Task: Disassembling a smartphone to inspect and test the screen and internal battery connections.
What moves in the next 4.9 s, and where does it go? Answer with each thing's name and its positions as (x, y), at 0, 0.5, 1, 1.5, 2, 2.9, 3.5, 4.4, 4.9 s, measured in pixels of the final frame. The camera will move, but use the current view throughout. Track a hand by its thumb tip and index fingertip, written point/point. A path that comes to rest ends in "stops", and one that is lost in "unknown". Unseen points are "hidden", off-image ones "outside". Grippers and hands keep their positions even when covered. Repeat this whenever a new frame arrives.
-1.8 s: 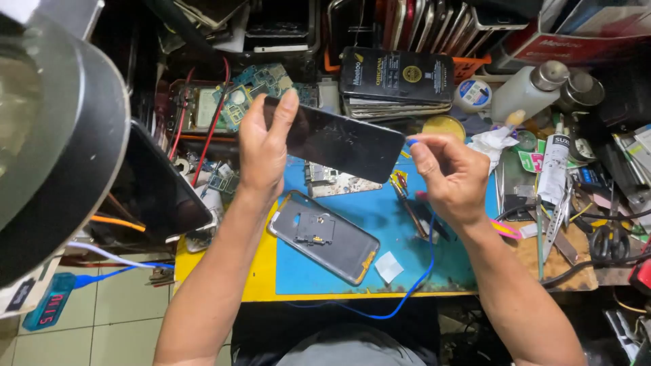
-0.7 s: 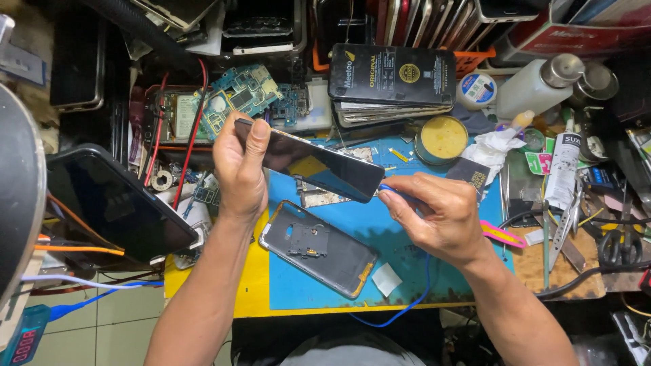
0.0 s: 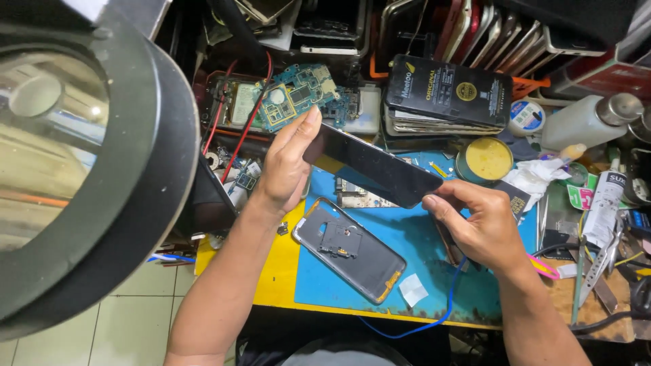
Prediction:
left hand: (310, 115)/(317, 132) (314, 117)/(322, 104) (316, 118)/(329, 104) (318, 119)/(328, 105) (318, 119)/(328, 105) (320, 119)/(333, 108) (317, 116)/(338, 128) (310, 120)/(331, 124) (310, 120)/(330, 120)
right hand: (430, 198)/(424, 197) (427, 202)/(429, 206) (425, 202)/(429, 209) (425, 202)/(427, 208) (426, 200)/(429, 208) (425, 201)/(429, 213) (429, 199)/(424, 197) stops

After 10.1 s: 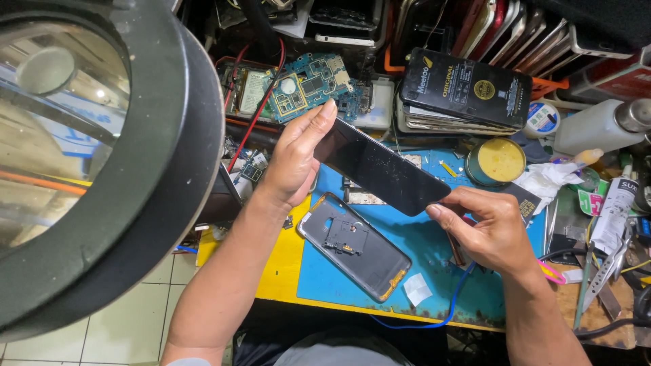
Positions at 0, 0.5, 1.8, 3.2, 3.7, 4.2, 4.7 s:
black smartphone with exposed battery: (378, 166) (378, 166) (401, 159) (375, 178) (388, 218) stops
left hand: (326, 109)/(343, 106) (325, 108)/(343, 107) (302, 97)/(364, 110) (370, 179)/(395, 130) (363, 169)/(431, 191) (365, 170)/(430, 222) (379, 179)/(438, 193)
right hand: (437, 209)/(430, 205) (438, 208)/(431, 204) (449, 201)/(448, 207) (442, 225)/(445, 204) (428, 192)/(424, 185) (430, 188)/(426, 182) (431, 200)/(439, 202)

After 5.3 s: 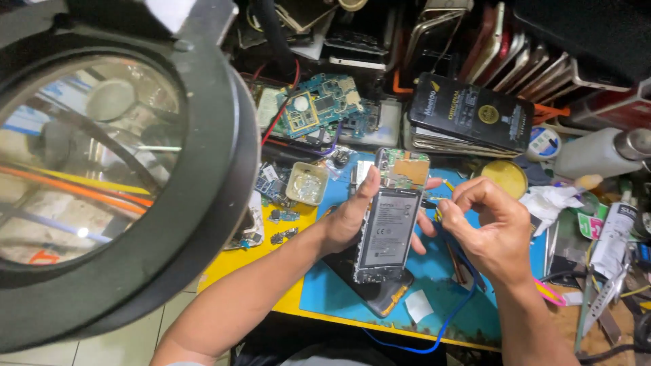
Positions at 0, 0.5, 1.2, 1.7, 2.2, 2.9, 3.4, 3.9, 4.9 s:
black smartphone with exposed battery: (392, 217) (392, 215) (392, 205) (396, 215) (397, 219) (364, 155) (356, 147) stops
blue charging cable: (456, 309) (456, 309) (456, 309) (456, 309) (456, 309) (456, 309) (448, 321) stops
left hand: (372, 169)/(439, 183) (367, 167)/(438, 181) (376, 150)/(436, 167) (388, 179)/(434, 182) (372, 170)/(425, 173) (319, 145)/(407, 134) (311, 135)/(394, 128) (315, 131)/(397, 130) (315, 132)/(397, 130)
right hand: (443, 201)/(459, 216) (442, 201)/(449, 204) (420, 207)/(430, 188) (409, 209)/(409, 195) (417, 214)/(421, 220) (401, 213)/(391, 205) (447, 250)/(453, 232) (438, 242)/(447, 226) (450, 246)/(430, 215)

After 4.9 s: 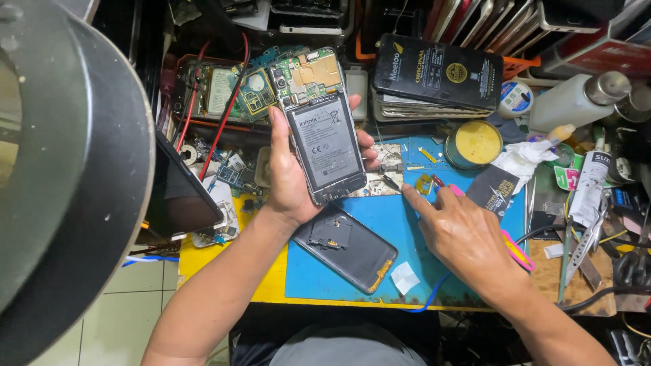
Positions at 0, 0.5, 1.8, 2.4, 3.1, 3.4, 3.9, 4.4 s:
black smartphone with exposed battery: (318, 126) (318, 126) (321, 128) (347, 145) (284, 141) (274, 141) (303, 153) (312, 156)
thin metal screwdriver: hidden (439, 202) (368, 191) (350, 203) (333, 214) (341, 219) (356, 215) (355, 211)
black plastic motherboard cover: (330, 234) (330, 234) (330, 234) (330, 234) (316, 225) (314, 224) (322, 239) (322, 239)
left hand: (270, 111)/(359, 99) (268, 111)/(356, 99) (276, 117)/(355, 100) (312, 159)/(364, 159) (243, 166)/(311, 108) (235, 168)/(300, 109) (258, 146)/(335, 125) (271, 156)/(342, 130)
right hand: (431, 215)/(409, 186) (443, 179)/(447, 152) (368, 200)/(366, 185) (367, 207)/(358, 196) (324, 244)/(327, 208) (336, 236)/(334, 213) (352, 219)/(352, 210) (355, 215)/(354, 206)

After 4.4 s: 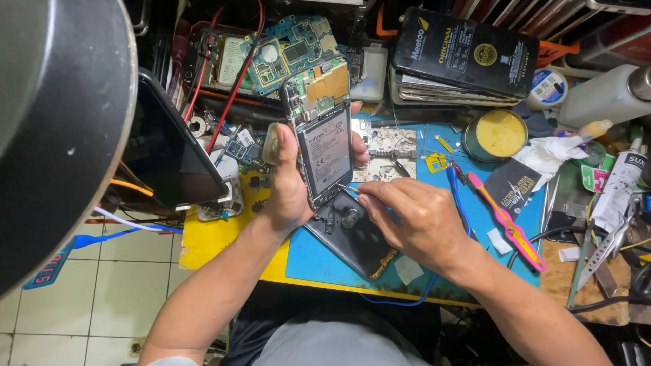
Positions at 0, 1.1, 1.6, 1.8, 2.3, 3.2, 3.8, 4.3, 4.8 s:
black smartphone with exposed battery: (321, 132) (335, 141) (335, 141) (338, 144) (333, 141) (331, 141) (337, 145) (314, 133) (316, 137)
thin metal screwdriver: (362, 194) (361, 194) (368, 199) (364, 195) (367, 204) (361, 198) (362, 199) (363, 204) (363, 208)
left hand: (278, 128)/(355, 107) (301, 146)/(362, 123) (300, 137)/(363, 117) (303, 137)/(364, 118) (296, 130)/(364, 114) (291, 124)/(363, 114) (299, 128)/(367, 117) (265, 113)/(351, 101) (292, 113)/(349, 95)
right hand: (362, 199)/(361, 189) (361, 198)/(378, 198) (368, 203)/(372, 188) (371, 200)/(375, 193) (376, 206)/(378, 203) (370, 200)/(371, 198) (373, 201)/(379, 203) (375, 213)/(377, 214) (375, 228)/(356, 214)

